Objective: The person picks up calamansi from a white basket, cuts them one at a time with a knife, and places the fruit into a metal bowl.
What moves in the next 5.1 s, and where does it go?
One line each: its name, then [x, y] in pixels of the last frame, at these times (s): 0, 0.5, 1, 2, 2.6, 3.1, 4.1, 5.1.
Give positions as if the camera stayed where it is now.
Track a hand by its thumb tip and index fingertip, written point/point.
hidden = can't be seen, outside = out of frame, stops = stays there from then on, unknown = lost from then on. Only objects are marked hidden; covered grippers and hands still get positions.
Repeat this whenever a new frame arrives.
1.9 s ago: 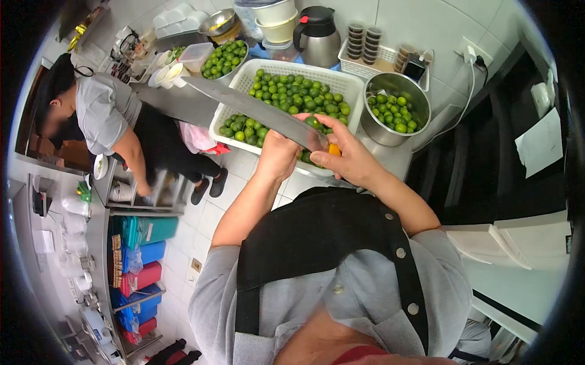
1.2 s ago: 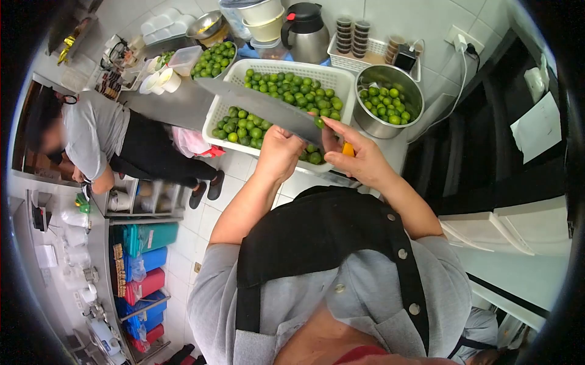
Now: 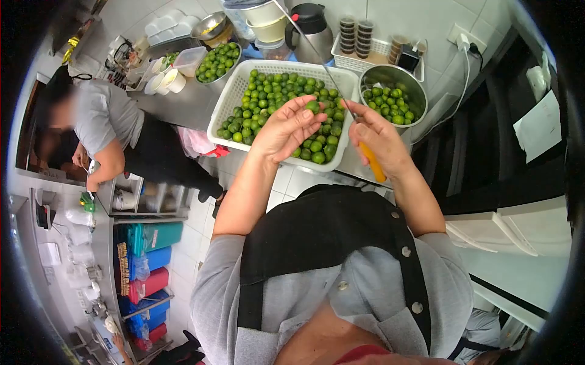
large knife with orange handle: [340, 93] [281, 117] [279, 127] [279, 115] [289, 112] [296, 106] [270, 133] [349, 108]
small green calamansi: [313, 108] [311, 114] [306, 120] hidden [296, 124] [297, 125] [300, 124] hidden
left hand: [306, 108]/[314, 96] [307, 119]/[312, 105] [301, 125]/[301, 109] [296, 132]/[297, 118] [293, 128]/[292, 116] [291, 130]/[293, 118] [293, 129]/[293, 114] [360, 94]/[344, 63]
right hand: [357, 125]/[345, 105] [317, 158]/[320, 114] [314, 165]/[314, 119] [312, 157]/[307, 121] [314, 151]/[308, 121] [316, 142]/[312, 118] [308, 166]/[308, 123] [349, 143]/[343, 95]

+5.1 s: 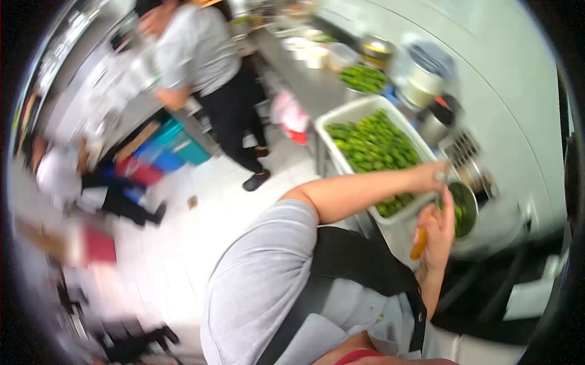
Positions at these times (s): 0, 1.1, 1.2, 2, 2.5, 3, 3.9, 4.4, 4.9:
large knife with orange handle: [441, 196] [375, 135] [380, 140] [397, 136] [434, 154] [429, 162] [343, 165] [374, 157] [321, 145]
small green calamansi: hidden hidden hidden hidden hidden [376, 139] [338, 149] [345, 145] [345, 150]
left hand: [443, 192]/[449, 164] [130, 320]/[186, 329] [133, 303]/[195, 313] [365, 164]/[372, 152] [391, 181]/[397, 170] [373, 135]/[379, 130] [337, 156]/[336, 144] [339, 148]/[344, 136] [340, 156]/[341, 142]
right hand: [425, 216]/[442, 186] [385, 153]/[392, 135] [387, 157]/[392, 138] [403, 158]/[414, 139] [431, 176]/[432, 162] [427, 188]/[422, 174] [341, 180]/[343, 147] [373, 175]/[371, 146] [344, 190]/[352, 149]

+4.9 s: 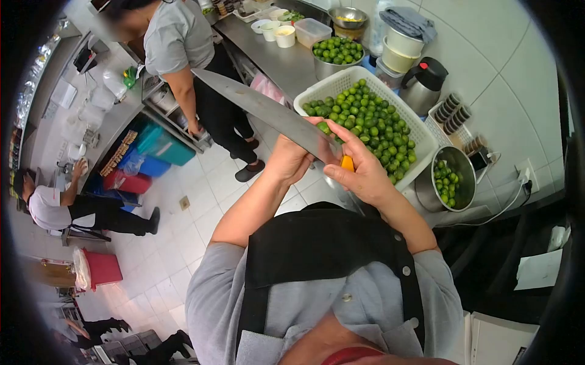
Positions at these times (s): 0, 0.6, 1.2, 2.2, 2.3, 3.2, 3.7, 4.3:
large knife with orange handle: [294, 126] [328, 115] [302, 113] [347, 124] [356, 127] [370, 127] [452, 151] [477, 180]
small green calamansi: [323, 128] [308, 128] hidden [375, 139] [382, 143] [397, 151] hidden hidden
left hand: [318, 135]/[317, 119] [301, 131]/[305, 118] [321, 139]/[323, 123] [370, 143]/[373, 131] [377, 146]/[380, 134] [387, 156]/[392, 142] [398, 127]/[406, 123] [405, 123]/[409, 112]
right hand: [327, 173]/[331, 126] [339, 153]/[331, 124] [335, 165]/[334, 129] [366, 171]/[382, 137] [370, 176]/[389, 144] [382, 180]/[398, 148] [438, 181]/[457, 165] [467, 197]/[472, 182]

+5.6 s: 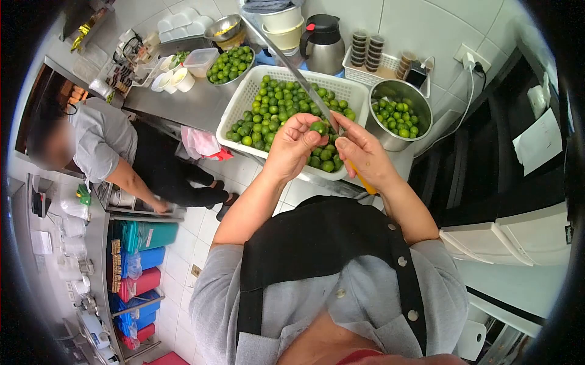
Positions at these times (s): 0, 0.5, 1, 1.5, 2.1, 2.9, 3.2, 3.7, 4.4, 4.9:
large knife with orange handle: [322, 106] [301, 113] [283, 128] [298, 124] [405, 104] [449, 126] [425, 143] [406, 128] [443, 180] [443, 181]
small green calamansi: [318, 128] [317, 128] [316, 127] [328, 133] hidden hidden hidden hidden hidden hidden
left hand: [315, 133]/[317, 119] [309, 131]/[312, 117] [314, 138]/[312, 122] [316, 140]/[318, 124] [396, 105]/[396, 99] [411, 155]/[408, 147] [385, 165]/[378, 141] [349, 203]/[359, 183] [389, 171]/[371, 140] [413, 220]/[418, 196]
right hand: [339, 142]/[334, 117] [326, 154]/[327, 125] [317, 165]/[321, 124] [332, 169]/[331, 133] [410, 144]/[417, 119] [442, 158]/[436, 141] [422, 166]/[421, 146] [402, 162]/[405, 142] [428, 215]/[433, 192] [434, 223]/[440, 199]

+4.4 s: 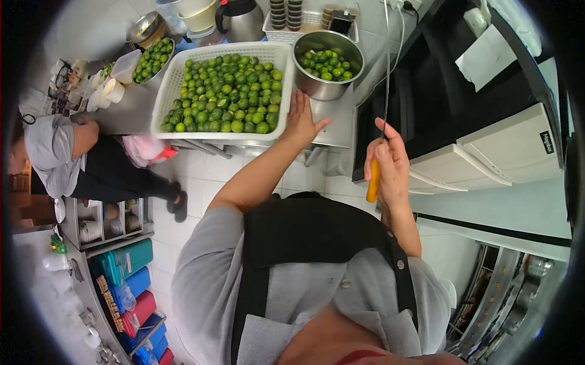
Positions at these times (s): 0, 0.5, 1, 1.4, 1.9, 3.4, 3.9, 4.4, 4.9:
large knife with orange handle: [385, 109] [387, 112] [342, 98] [248, 82] [211, 86] [237, 56] [221, 88] [233, 72] [216, 86]
left hand: [330, 120]/[304, 93] [369, 163]/[368, 139] [270, 201]/[261, 178] [258, 212]/[246, 207] [246, 218]/[234, 213] [233, 96]/[219, 78] [238, 97]/[229, 79] [223, 94]/[222, 81] [233, 97]/[231, 83]
right hand: [378, 147]/[378, 124] [389, 157]/[388, 132] [351, 142]/[348, 118] [260, 121]/[257, 96] [226, 112]/[223, 79] [264, 76]/[251, 66] [254, 107]/[241, 84] [259, 93]/[248, 76] [256, 112]/[245, 86]

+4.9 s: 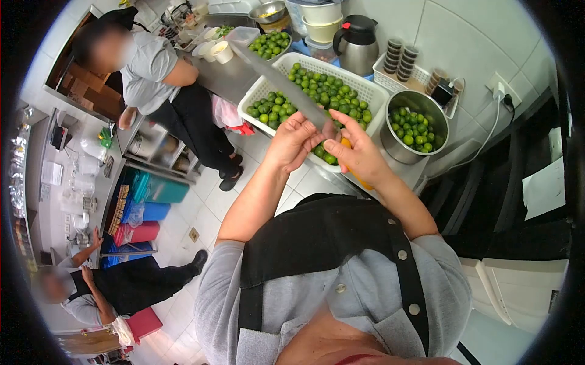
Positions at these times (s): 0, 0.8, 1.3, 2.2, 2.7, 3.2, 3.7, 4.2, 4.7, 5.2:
large knife with orange handle: [306, 105] [295, 112] [305, 106] [356, 104] [345, 108] [327, 102] [318, 100] [330, 100] [279, 104] [278, 110]
small green calamansi: hidden hidden hidden hidden hidden hidden hidden [309, 99] [312, 110] [311, 111]
left hand: [316, 121]/[321, 108] [316, 126]/[317, 111] [312, 119]/[316, 107] [319, 98]/[317, 85] [308, 92]/[311, 83] [305, 103]/[312, 104] [309, 119]/[309, 103] [315, 104]/[312, 92] [306, 116]/[310, 100] [307, 119]/[311, 103]
right hand: [327, 145]/[332, 116] [324, 152]/[327, 118] [326, 143]/[326, 115] [362, 114]/[353, 115] [352, 125]/[348, 114] [337, 123]/[334, 113] [331, 118]/[325, 121] [345, 115]/[336, 138] [309, 149]/[320, 110] [312, 150]/[318, 111]

